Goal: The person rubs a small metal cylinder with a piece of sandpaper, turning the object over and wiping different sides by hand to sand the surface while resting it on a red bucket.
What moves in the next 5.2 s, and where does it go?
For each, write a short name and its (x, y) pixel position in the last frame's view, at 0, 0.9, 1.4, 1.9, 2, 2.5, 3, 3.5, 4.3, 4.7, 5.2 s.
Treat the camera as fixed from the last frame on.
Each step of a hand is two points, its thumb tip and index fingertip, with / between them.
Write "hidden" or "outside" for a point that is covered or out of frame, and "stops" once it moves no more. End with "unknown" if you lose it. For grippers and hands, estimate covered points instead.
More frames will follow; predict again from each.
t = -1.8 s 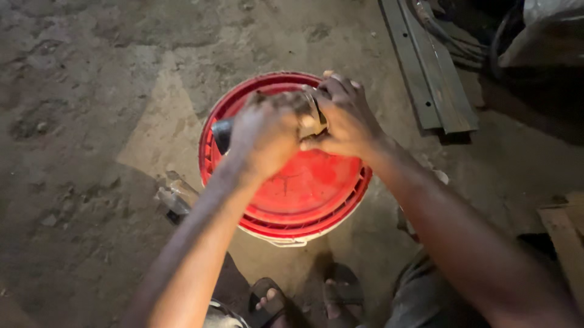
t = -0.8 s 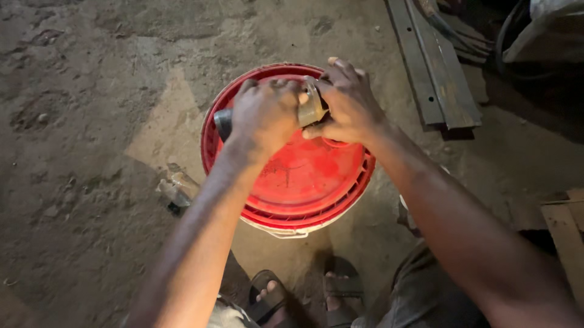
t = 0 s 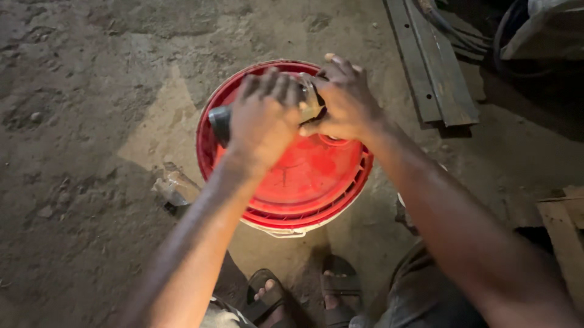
piece of reddish-brown sandpaper: (272, 91) (225, 76) (231, 73) (226, 72) (227, 76) (232, 90) (266, 91) (270, 90) (282, 93) (280, 89) (276, 86)
left hand: (311, 129)/(298, 87) (224, 75)/(228, 60) (228, 74)/(234, 63) (222, 75)/(230, 62) (226, 77)/(232, 70) (227, 84)/(234, 78) (271, 122)/(281, 95) (290, 107)/(290, 76) (298, 112)/(295, 84) (302, 116)/(300, 88) (287, 112)/(293, 91)
right hand: (307, 134)/(310, 83) (307, 138)/(308, 79) (302, 137)/(306, 72) (312, 135)/(306, 73) (312, 134)/(306, 78) (313, 141)/(313, 92) (320, 126)/(314, 89) (316, 113)/(309, 76) (316, 115)/(318, 87) (316, 111)/(313, 80) (316, 115)/(314, 81)

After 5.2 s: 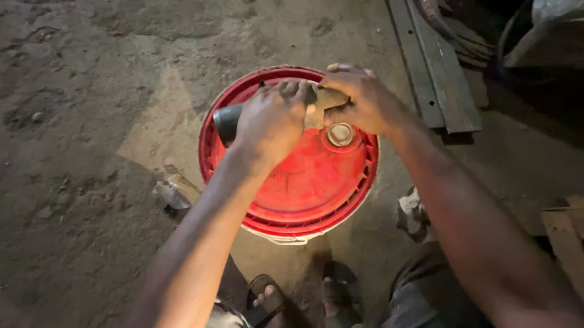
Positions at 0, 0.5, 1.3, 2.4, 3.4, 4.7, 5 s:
piece of reddish-brown sandpaper: (285, 93) (283, 99) (292, 101) (289, 103) (231, 84) (289, 92) (282, 95)
left hand: (295, 119)/(301, 98) (298, 117)/(306, 95) (301, 119)/(311, 87) (300, 120)/(302, 99) (231, 91)/(233, 74) (306, 122)/(298, 92) (300, 125)/(293, 95)
right hand: (324, 122)/(322, 89) (322, 123)/(322, 92) (321, 121)/(322, 89) (322, 129)/(321, 94) (325, 133)/(320, 99) (331, 111)/(325, 85) (330, 111)/(325, 85)

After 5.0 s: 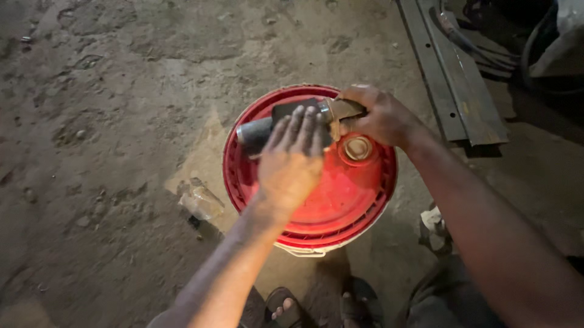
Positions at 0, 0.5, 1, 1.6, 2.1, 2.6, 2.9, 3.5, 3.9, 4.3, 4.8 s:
piece of reddish-brown sandpaper: (296, 115) (262, 121) (295, 116) (292, 117) (285, 116) (235, 98) (234, 102) (270, 117) (262, 117) (288, 118) (280, 122)
left hand: (312, 142)/(306, 115) (309, 141)/(302, 113) (312, 143)/(307, 116) (313, 140)/(308, 118) (307, 138)/(309, 112) (198, 87)/(225, 94) (198, 96)/(229, 94) (295, 138)/(293, 109) (291, 132)/(288, 108) (315, 132)/(310, 119) (298, 130)/(297, 111)
right hand: (340, 128)/(336, 104) (342, 132)/(338, 106) (341, 130)/(337, 103) (339, 129)/(334, 106) (341, 131)/(336, 105) (347, 129)/(344, 101) (345, 128)/(343, 94) (347, 125)/(345, 98) stops

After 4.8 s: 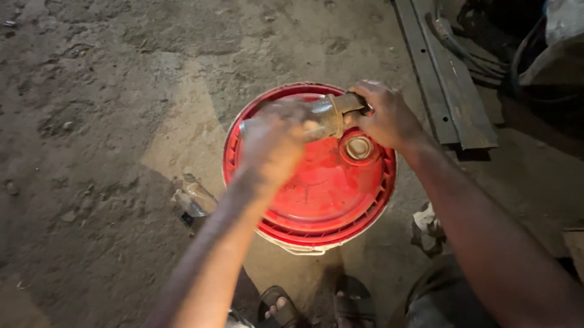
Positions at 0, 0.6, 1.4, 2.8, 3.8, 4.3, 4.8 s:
steel cylinder pin with eye end: (299, 123) (299, 122) (293, 119) (280, 114) (298, 118) (296, 137) (296, 127)
piece of reddish-brown sandpaper: (283, 112) (305, 103) (287, 100) (285, 94) (190, 91) (202, 102) (195, 105)
left hand: (301, 121)/(300, 101) (324, 120)/(322, 101) (317, 117)/(315, 98) (330, 125)/(330, 101) (175, 99)/(189, 117) (193, 83)/(205, 104) (183, 98)/(194, 113)
right hand: (348, 118)/(350, 94) (346, 116)/(347, 91) (345, 115)/(346, 93) (332, 109)/(331, 85) (349, 111)/(347, 86) (352, 126)/(345, 98) (350, 119)/(345, 91)

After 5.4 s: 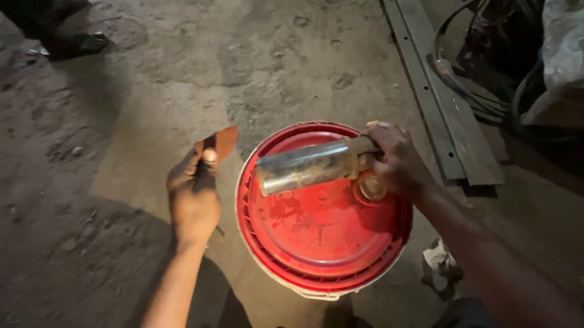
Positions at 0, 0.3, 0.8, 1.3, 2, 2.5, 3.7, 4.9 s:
piece of reddish-brown sandpaper: (217, 146) (222, 164) (286, 159) (248, 161) (292, 154) (315, 155) (279, 157) (314, 145)
left hand: (210, 148)/(219, 138) (234, 168)/(235, 146) (306, 179)/(308, 155) (290, 179)/(280, 151) (311, 176)/(312, 149) (320, 176)/(331, 143) (286, 189)/(300, 144) (327, 158)/(324, 135)
right hand: (368, 156)/(363, 140) (367, 149)/(361, 133) (363, 149)/(363, 129) (363, 149)/(363, 130) (362, 146)/(363, 128) (353, 153)/(352, 135) (434, 121)/(421, 93) (367, 149)/(366, 128)

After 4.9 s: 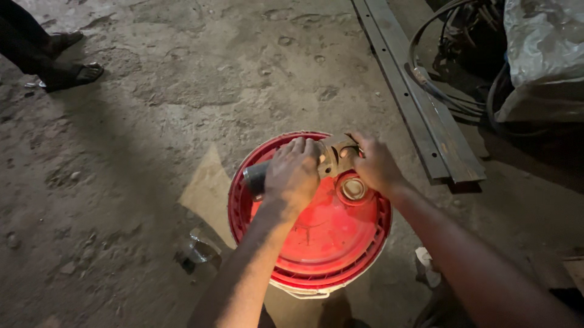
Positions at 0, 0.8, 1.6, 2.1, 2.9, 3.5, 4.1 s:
piece of reddish-brown sandpaper: (299, 149) (312, 148) (313, 151) (309, 153) (314, 153) (305, 153) (309, 155)
left hand: (312, 160)/(308, 139) (324, 161)/(318, 142) (324, 165)/(319, 144) (315, 170)/(313, 157) (326, 166)/(321, 147) (318, 165)/(314, 157) (324, 171)/(320, 147)

